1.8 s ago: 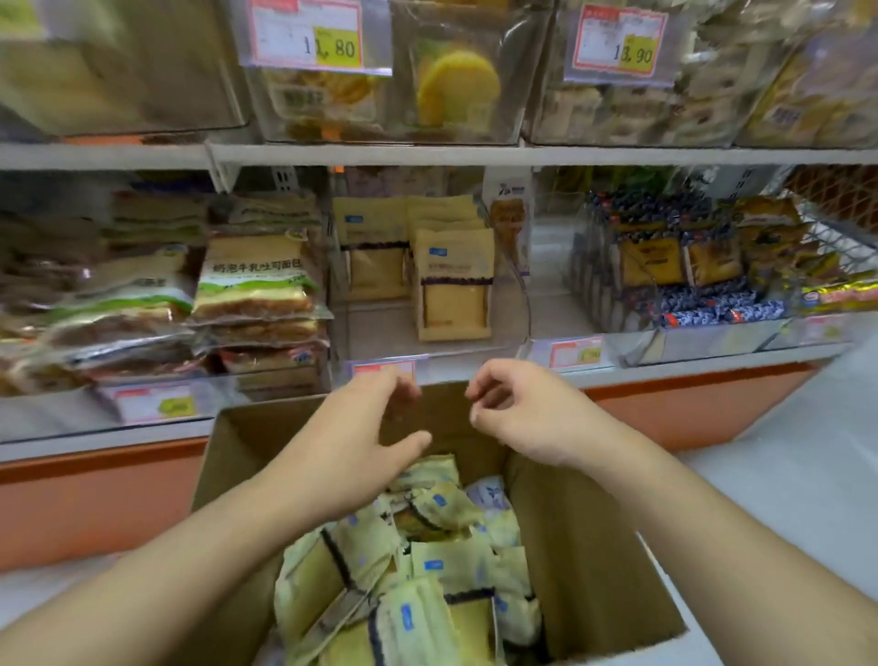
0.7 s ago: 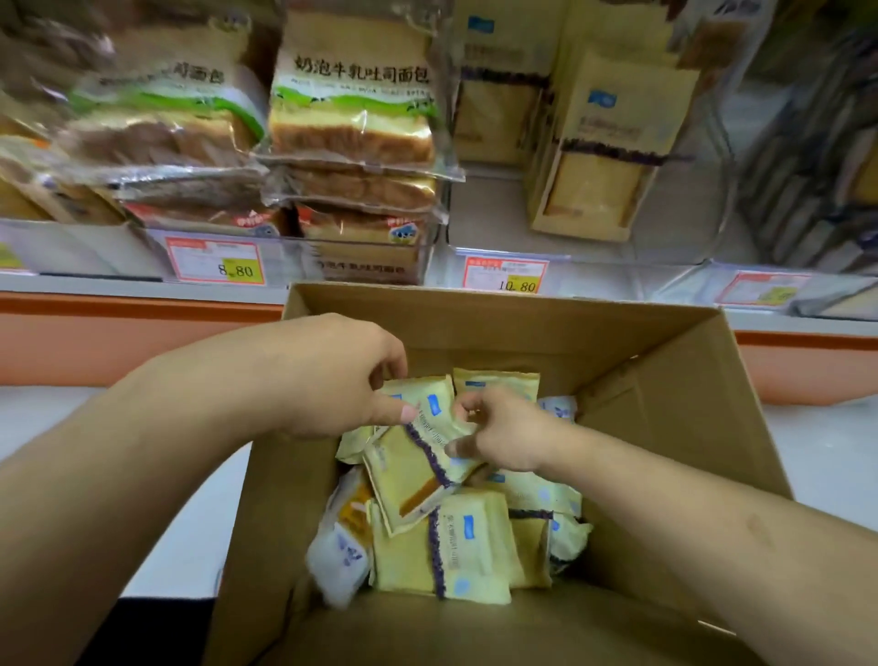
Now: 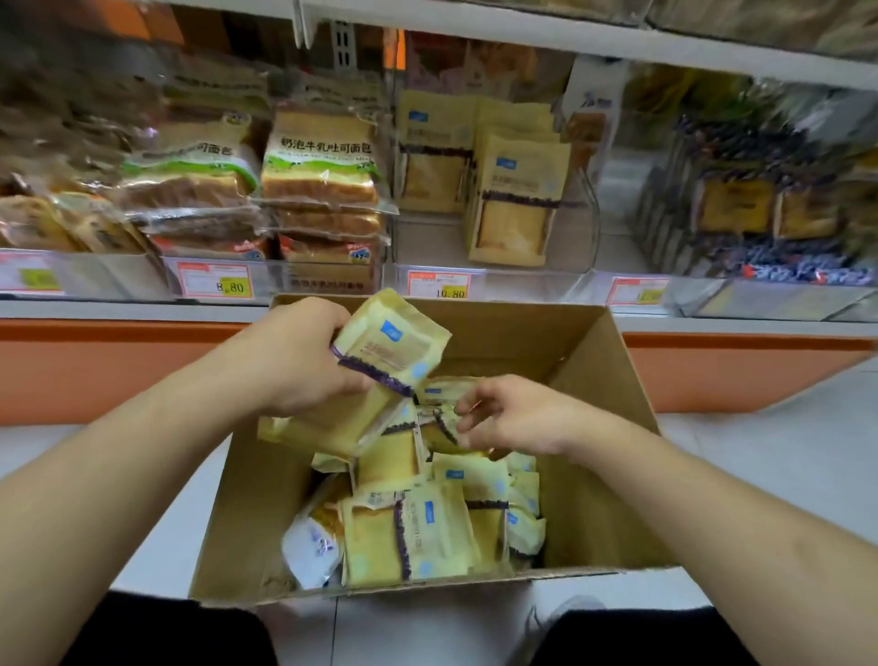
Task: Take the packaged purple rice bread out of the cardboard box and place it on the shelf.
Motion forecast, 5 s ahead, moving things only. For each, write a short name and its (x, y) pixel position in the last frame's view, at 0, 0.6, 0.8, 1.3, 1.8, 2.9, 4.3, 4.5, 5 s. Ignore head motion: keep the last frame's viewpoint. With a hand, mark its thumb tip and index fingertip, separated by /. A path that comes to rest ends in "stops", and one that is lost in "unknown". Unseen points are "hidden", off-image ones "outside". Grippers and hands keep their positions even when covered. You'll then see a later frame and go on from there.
yellow purple rice bread packet: (362, 376) (367, 370) (361, 374) (373, 365) (473, 270) (559, 160) hidden hidden hidden
yellow purple rice bread packet: (475, 497) (475, 497) (472, 516) (473, 408) (529, 309) (459, 244) (520, 233) (528, 236) (527, 235)
left hand: (378, 380)/(364, 359) (384, 374)/(365, 354) (379, 378)/(362, 359) (399, 341)/(414, 250) (517, 336)/(509, 306) (452, 273)/(472, 217) (512, 247)/(490, 229) (526, 246)/(502, 226) (531, 262)/(515, 207)
right hand: (460, 446)/(457, 412) (448, 509)/(450, 490) (456, 490)/(448, 488) (470, 356)/(465, 352) (531, 221)/(532, 217) (570, 161)/(594, 141) (624, 240)/(626, 222) (623, 242)/(626, 223) (617, 246)/(619, 224)

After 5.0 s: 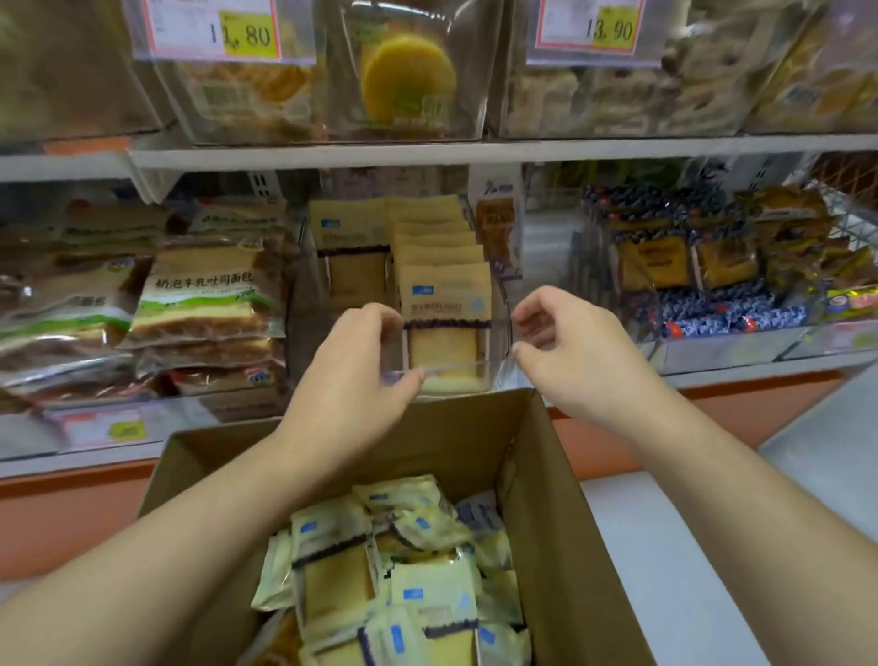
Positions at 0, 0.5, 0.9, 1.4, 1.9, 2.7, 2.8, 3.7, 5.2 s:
yellow purple rice bread packet: (427, 530) (427, 530) (409, 542) (389, 528) (369, 454) (449, 323) (443, 328) stops
yellow purple rice bread packet: (399, 496) (399, 496) (399, 496) (399, 496) (399, 496) (399, 496) (399, 496) (399, 496) (385, 399)
left hand: (429, 368)/(405, 313) (321, 577)/(315, 547) (299, 569)/(291, 536) (310, 551)/(324, 478) (348, 467)/(332, 432) (434, 333)/(420, 304) (430, 342)/(416, 316) (404, 467)/(400, 441) (307, 418)/(312, 357)
right hand: (516, 338)/(514, 316) (419, 516)/(423, 482) (444, 533)/(442, 550) (398, 486)/(410, 489) (452, 353)/(443, 355) (505, 335)/(500, 279) (516, 342)/(502, 282) (529, 387)/(529, 380) (368, 364)/(374, 357)

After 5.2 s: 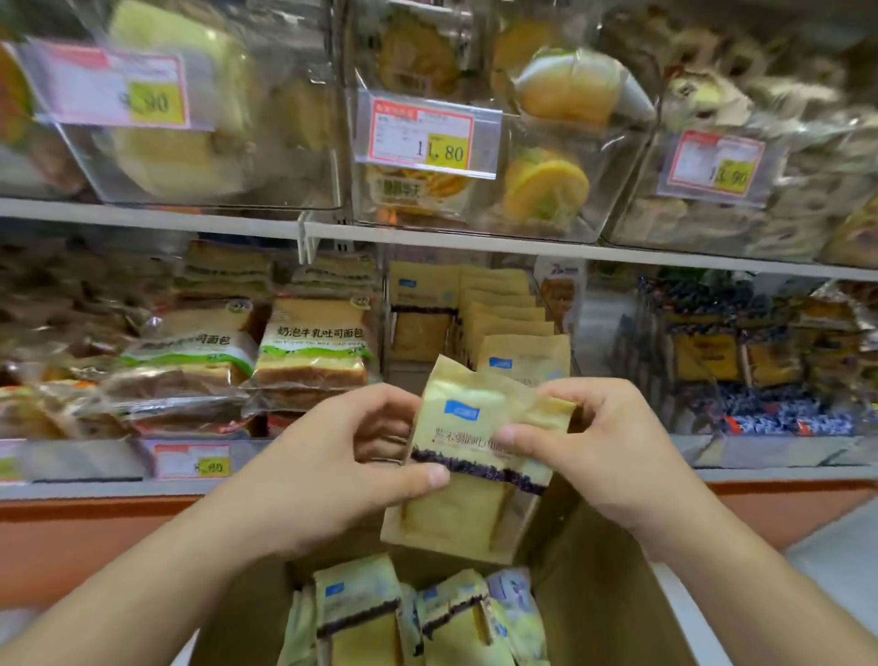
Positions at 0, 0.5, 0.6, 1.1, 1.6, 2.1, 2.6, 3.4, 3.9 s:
yellow purple rice bread packet: (475, 463) (438, 412) (438, 392) (460, 349) (429, 309) (419, 314) (418, 317) (426, 313) (426, 313)
yellow purple rice bread packet: (359, 615) (359, 615) (359, 615) (359, 615) (359, 615) (359, 615) (359, 615) (359, 615) (357, 635)
left hand: (446, 482)/(444, 421) (421, 419)/(420, 372) (418, 405)/(422, 350) (379, 396)/(385, 316) (363, 418)/(377, 360) (360, 424)/(378, 362) (358, 420)/(378, 364) (394, 546)/(408, 466) (321, 619)/(334, 542)
right hand: (495, 434)/(501, 428) (443, 438)/(446, 402) (444, 410)/(440, 383) (473, 358)/(473, 336) (435, 313)/(446, 293) (423, 322)/(434, 290) (433, 313)/(433, 300) (421, 570)/(419, 534) (366, 636)/(383, 582)

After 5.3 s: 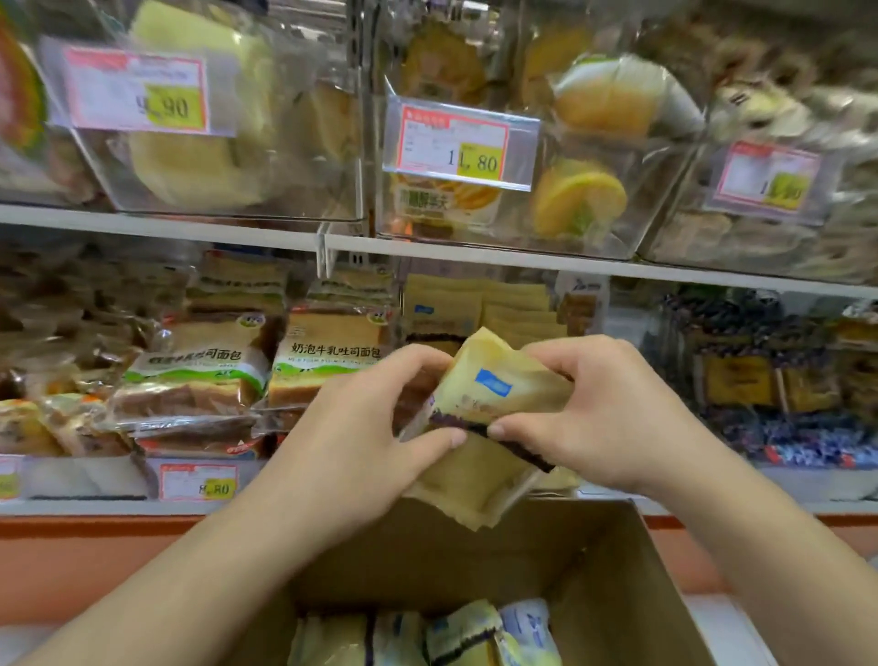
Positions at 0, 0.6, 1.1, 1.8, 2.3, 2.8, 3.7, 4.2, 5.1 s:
yellow purple rice bread packet: (480, 430) (466, 347) (442, 346) stops
yellow purple rice bread packet: outside outside outside outside outside outside outside outside (408, 550)
yellow purple rice bread packet: outside outside outside outside outside outside outside outside (510, 604)
left hand: (468, 431)/(471, 364) (386, 413)/(392, 361) (385, 409)/(393, 357) (382, 417)/(392, 357) (431, 577)/(444, 508) outside/(385, 589) outside outside (440, 544)/(450, 544)
right hand: (490, 423)/(497, 398) (467, 331)/(477, 300) (451, 330)/(442, 324) (450, 325)/(446, 295) (496, 586)/(481, 540) outside outside outside (519, 526)/(527, 527)

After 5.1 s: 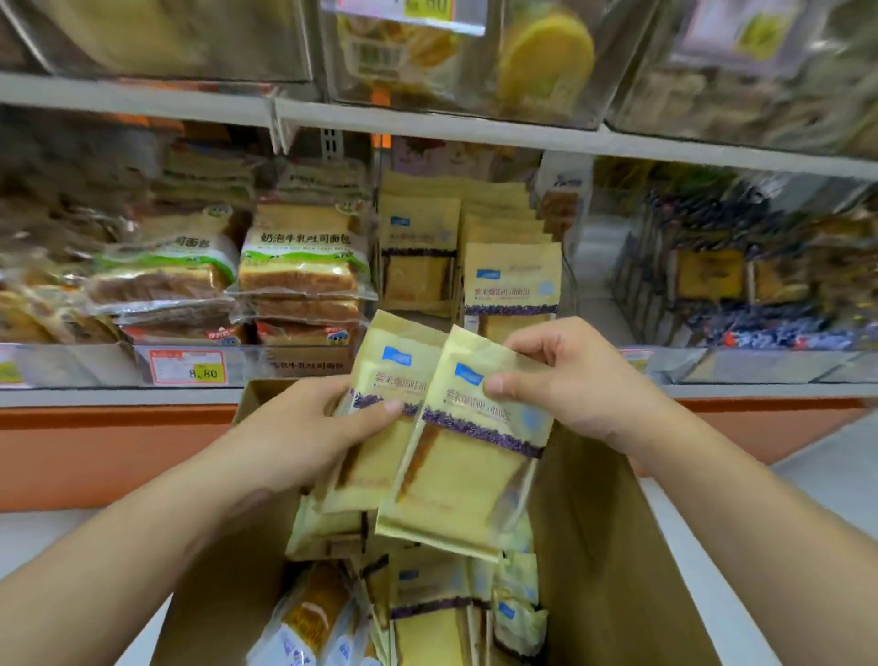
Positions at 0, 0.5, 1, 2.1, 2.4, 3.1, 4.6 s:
yellow purple rice bread packet: (381, 412) (408, 323) (426, 223) (410, 218) (401, 220) hidden hidden
yellow purple rice bread packet: (466, 442) (460, 391) (485, 273) (421, 288) (420, 289) (421, 286) (424, 280)
left hand: (405, 396)/(416, 401) (455, 409)/(449, 354) (470, 292)/(454, 221) (384, 252)/(378, 207) (384, 252)/(378, 213) (381, 254)/(373, 215) (368, 563)/(356, 513)
right hand: (480, 386)/(487, 387) (480, 339)/(520, 278) (487, 273)/(500, 209) (425, 260)/(423, 188) (423, 272)/(415, 216) (423, 251)/(425, 231) (451, 581)/(454, 557)

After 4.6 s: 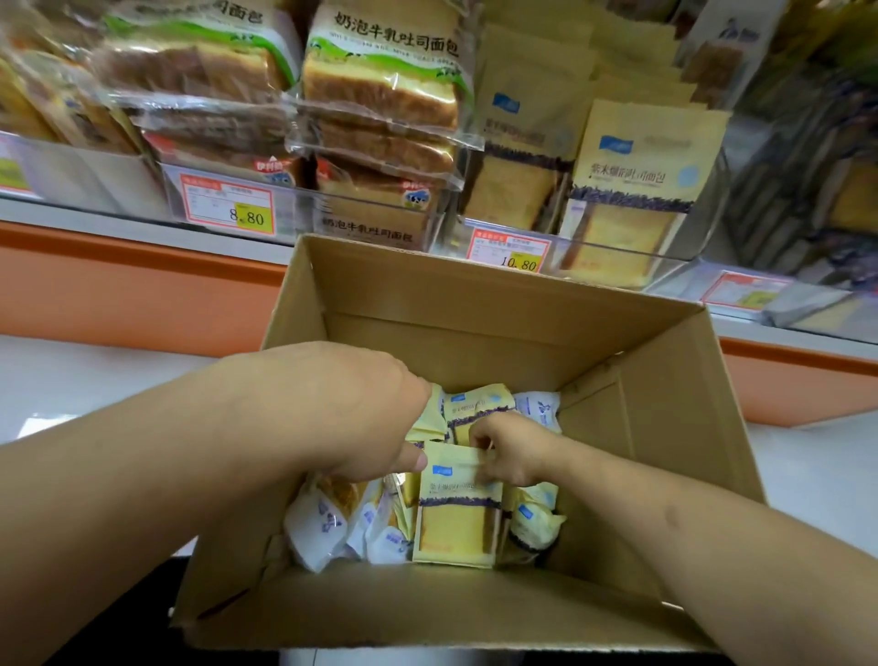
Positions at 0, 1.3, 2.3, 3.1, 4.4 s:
yellow purple rice bread packet: (458, 505) (562, 336) (442, 241) (403, 237) (625, 97)
yellow purple rice bread packet: hidden (679, 373) (591, 294) (529, 149) (544, 90)
left hand: (427, 462)/(410, 407) (572, 337)/(582, 299) (462, 263)/(503, 196) (433, 255)/(460, 182) (566, 106)/outside
right hand: (483, 481)/(490, 461) (632, 252)/(641, 222) (604, 258)/(615, 260) (544, 105)/(546, 91) (658, 136)/(688, 66)

